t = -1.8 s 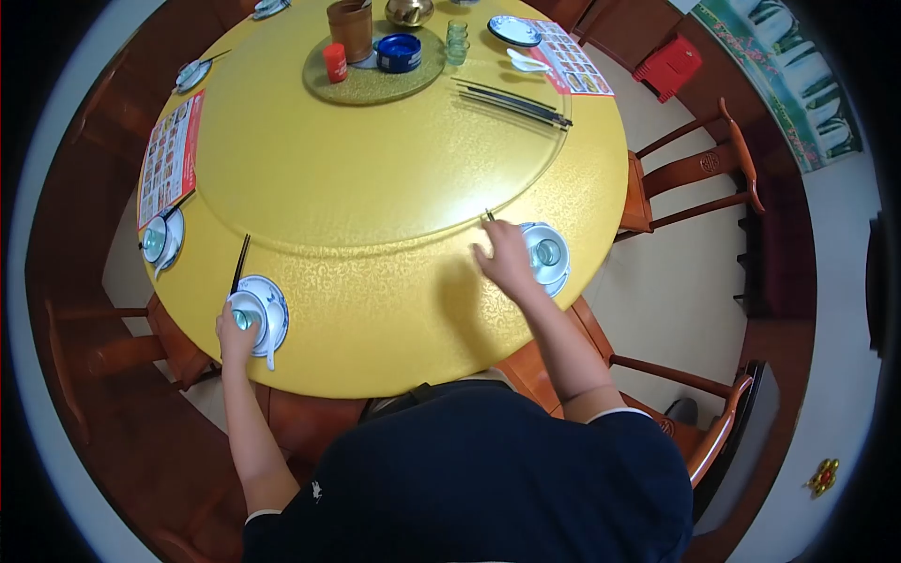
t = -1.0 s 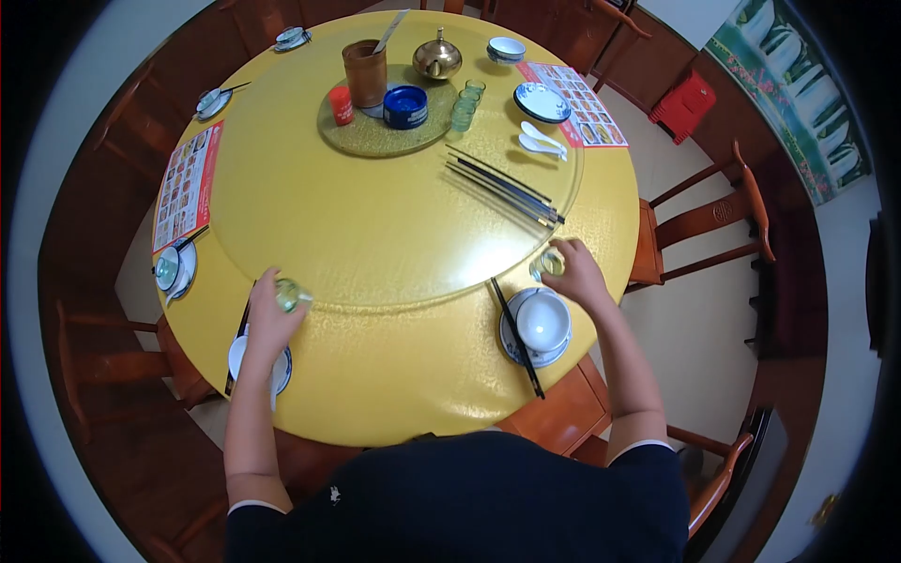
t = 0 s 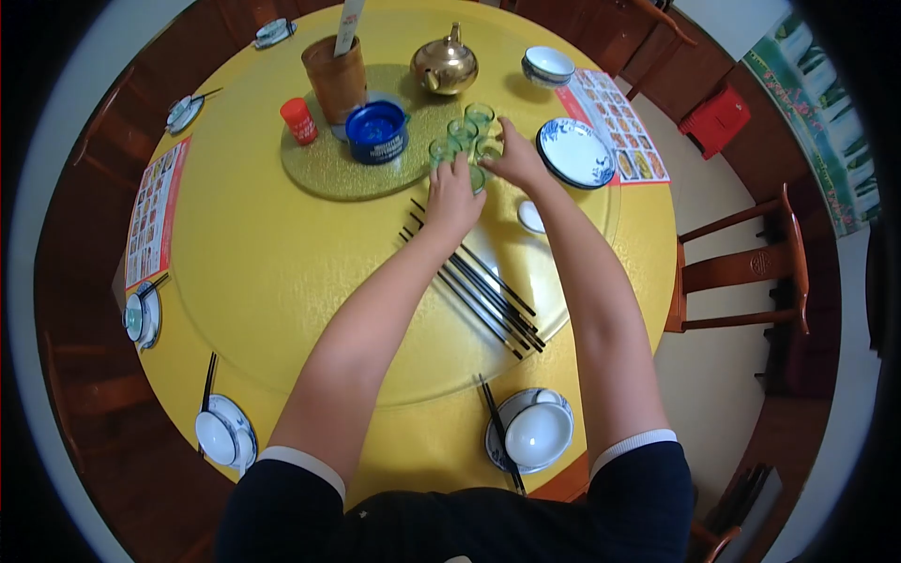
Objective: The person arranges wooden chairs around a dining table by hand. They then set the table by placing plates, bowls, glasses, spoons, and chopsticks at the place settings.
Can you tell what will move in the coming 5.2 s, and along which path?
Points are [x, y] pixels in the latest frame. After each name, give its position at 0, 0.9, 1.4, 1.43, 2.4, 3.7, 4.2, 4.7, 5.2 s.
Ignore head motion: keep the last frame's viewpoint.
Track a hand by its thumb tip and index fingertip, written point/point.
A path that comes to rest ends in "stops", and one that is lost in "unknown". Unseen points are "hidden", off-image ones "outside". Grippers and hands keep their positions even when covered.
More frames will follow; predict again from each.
glass turntable: [387, 204] [344, 222] [344, 207] [343, 207] [382, 192] stops
small green glass: [473, 179] [298, 349] stops
small green glass: [489, 152] [346, 321] stops
pair of black chopsticks: [207, 398] [207, 398] [200, 399] [199, 398] [284, 339] hidden hidden hidden hidden
pair of black chopsticks: [501, 434] [501, 434] [501, 434] [501, 434] [439, 447] hidden hidden hidden hidden
white ceramic spoon: [242, 450] [242, 450] [242, 450] [242, 450] [242, 450] [249, 449] [336, 422] [391, 315] [391, 304]
white ceramic spoon: hidden hidden hidden hidden hidden [577, 449] [608, 424] [431, 313] [419, 308]
left hand: [482, 193]/[461, 154] [183, 443]/[176, 432] [207, 443]/[206, 430] [206, 444]/[205, 432] [298, 396]/[294, 385] [246, 474]/[243, 469] [323, 474]/[328, 460] [401, 355]/[395, 352] [413, 349]/[394, 340]
right hand: [484, 164]/[503, 120] [439, 402]/[429, 407] [414, 394]/[401, 400] [408, 398]/[395, 405] [466, 514]/[469, 495] [573, 451]/[583, 439] [603, 459]/[603, 454] [442, 366]/[443, 354] [433, 363]/[446, 341]

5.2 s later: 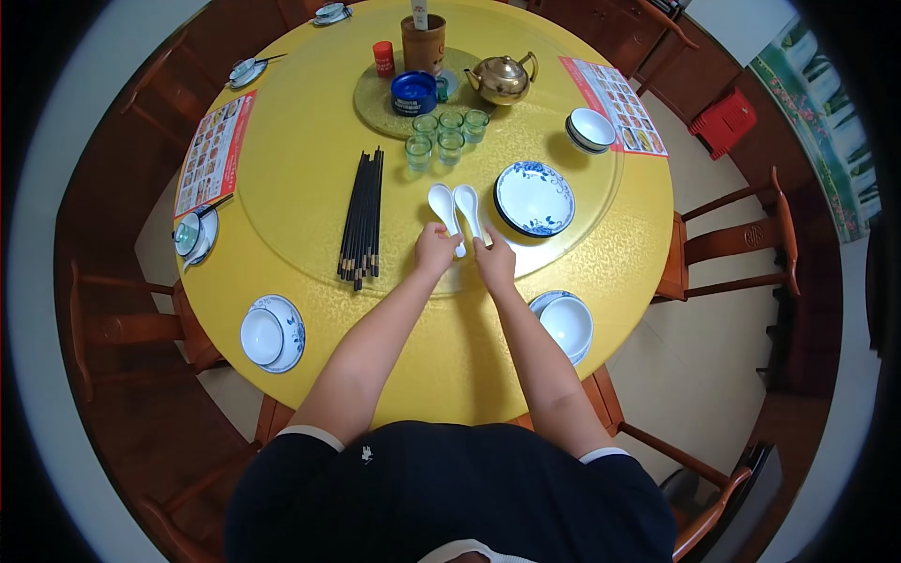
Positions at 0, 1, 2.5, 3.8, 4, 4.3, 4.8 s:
white ceramic spoon: [443, 208] [425, 222] stops
white bowl with blue rim: [262, 335] [262, 335] [417, 165] [598, 122] stops
white bowl with blue rim: [566, 325] [565, 324] [600, 130] [601, 136] [601, 136] hidden hidden
blue floral plate: [559, 329] [559, 329] [559, 329] [547, 339] [545, 340] [561, 317] [543, 197]
left hand: [461, 237]/[445, 232] [444, 239]/[435, 241] [395, 175]/[398, 173] [590, 118]/[582, 125] [504, 168]/[505, 167] [246, 358]/[247, 364] [262, 362]/[264, 359]
right hand: [478, 240]/[488, 229] [584, 339]/[587, 337] [615, 150]/[612, 154] [601, 311]/[604, 305] [590, 338]/[590, 334] [599, 328]/[597, 323] [573, 222]/[573, 224]

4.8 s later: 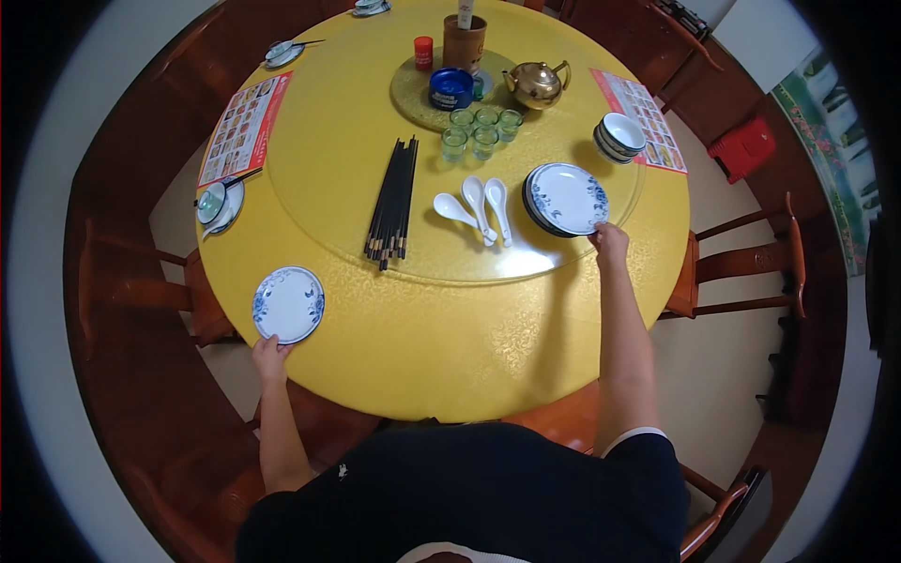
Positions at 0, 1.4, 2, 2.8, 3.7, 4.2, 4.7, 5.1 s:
blue floral plate: [289, 305] [564, 198] stops
left hand: [276, 334]/[278, 332] [541, 223]/[526, 231] outside [244, 523]/[250, 527] [139, 358]/[142, 361] [126, 299]/[127, 302] [125, 214]/[126, 217] [140, 172]/[141, 175]
right hand: [597, 223]/[598, 225] [577, 301]/[572, 296] [367, 529]/[374, 529] [314, 521]/[318, 521] [227, 476]/[229, 477] [174, 391]/[174, 391] [153, 309]/[154, 313] [141, 210]/[140, 210]

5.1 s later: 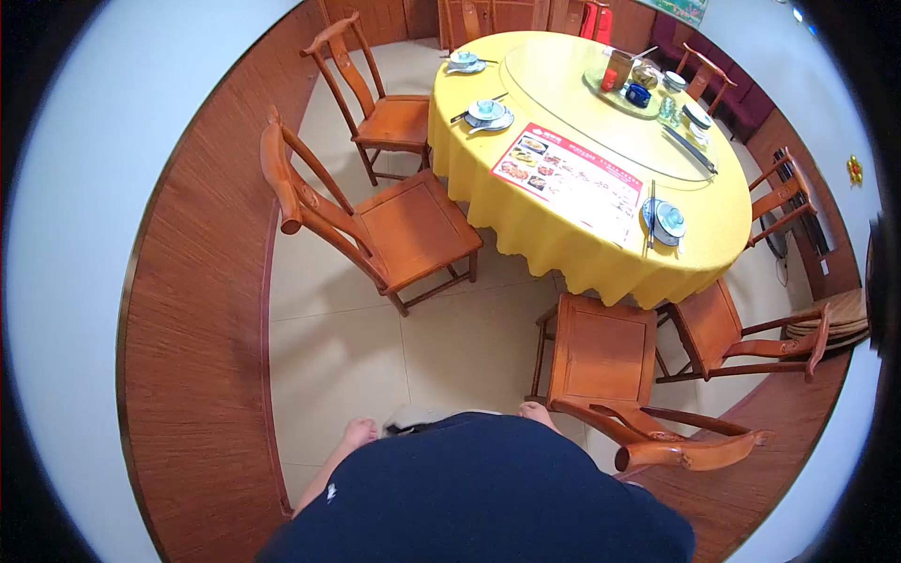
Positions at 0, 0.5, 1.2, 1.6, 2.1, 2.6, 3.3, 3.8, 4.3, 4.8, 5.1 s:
glass turntable: [608, 101] [608, 101] [616, 122] [616, 117] [615, 123] [614, 128] stops
small green glass: [672, 218] [672, 218] [672, 218] [672, 218] [672, 218] [672, 218] [672, 218] [673, 230] [681, 207] [702, 161] [711, 137]
white bowl with blue rim: [669, 221] [669, 221] [669, 221] [669, 221] [669, 221] [669, 233] [668, 235] [670, 229] [677, 207] [698, 161] [708, 137]
left hand: [374, 422]/[377, 425] [425, 263]/[425, 269] [568, 127]/[568, 134] [566, 121]/[568, 127] [545, 109]/[547, 114] [543, 109]/[544, 114] [537, 106]/[538, 109] [555, 117]/[556, 122] [548, 112]/[549, 115] [528, 101]/[529, 103] [531, 98]/[532, 101]
right hand: [522, 409]/[519, 413] [529, 358]/[525, 359] [670, 248]/[665, 248] [669, 237]/[666, 238] [667, 240]/[665, 240] [665, 250]/[665, 248] [677, 250]/[675, 252] [674, 239]/[673, 239] [682, 214]/[680, 215] [706, 166]/[703, 167] [714, 143]/[712, 144]

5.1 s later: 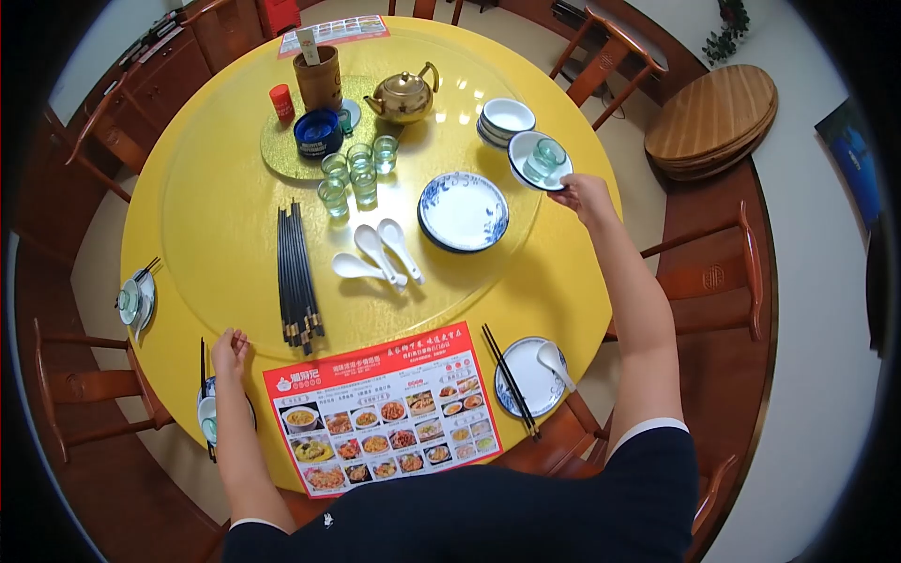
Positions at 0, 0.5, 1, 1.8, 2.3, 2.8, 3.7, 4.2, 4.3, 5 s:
small green glass: [546, 156] [519, 117] [508, 123] [430, 118] [364, 178] [371, 196] stops
small green glass: [210, 428] [210, 428] [210, 428] [210, 428] [210, 428] [210, 431] [297, 226] stops
pair of black chopsticks: [510, 380] [510, 380] [510, 380] [510, 380] [510, 380] [510, 380] [510, 380] [506, 365] [506, 364] [264, 266]
white bowl with blue rim: [539, 160] [515, 124] [507, 133] stops
left hand: [227, 328]/[232, 330] [207, 316]/[212, 322] [200, 309]/[205, 315] [203, 312]/[208, 318] [186, 378]/[178, 375] [219, 439]/[192, 425] [300, 242]/[279, 208] [297, 241]/[274, 214] [265, 272]/[245, 250] [192, 403]/[190, 402]
right hand: [563, 180]/[558, 181] [532, 135]/[530, 136] [527, 141]/[525, 144] [421, 127]/[440, 87] [358, 200]/[367, 160] [464, 299]/[470, 277] [541, 431]/[557, 417] [521, 403]/[530, 390] [521, 400]/[527, 387] [268, 303]/[275, 296]

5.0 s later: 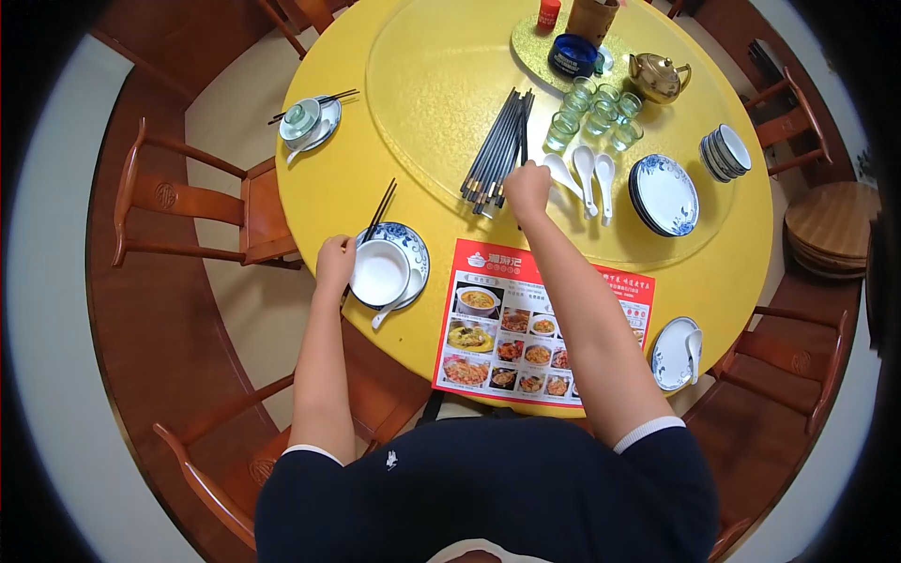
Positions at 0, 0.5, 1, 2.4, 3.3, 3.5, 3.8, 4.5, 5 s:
pair of black chopsticks: [370, 229] [365, 206] [454, 140] [462, 137] stops
white ceramic spoon: [694, 352] [694, 352] [694, 352] [604, 172] [609, 172] [606, 175] [605, 174] [610, 174] [592, 163]
white ceramic spoon: [394, 303] [394, 303] [394, 303] [394, 301] [502, 246] [559, 167] [557, 166] [556, 165] [562, 155]
left hand: [355, 240]/[348, 238] [370, 208]/[362, 207] [473, 120]/[463, 123] [371, 304]/[359, 301] [500, 296]/[499, 296] [563, 208]/[557, 211] [578, 197]/[568, 198] [570, 190]/[559, 191] [574, 179]/[575, 187]
right hand: [518, 175]/[524, 172] [498, 157]/[505, 152] [613, 333]/[622, 319] [576, 191]/[578, 182] [588, 193]/[595, 185] [605, 202]/[614, 193] [603, 201]/[611, 195] [614, 195]/[615, 196] [600, 182]/[594, 181]

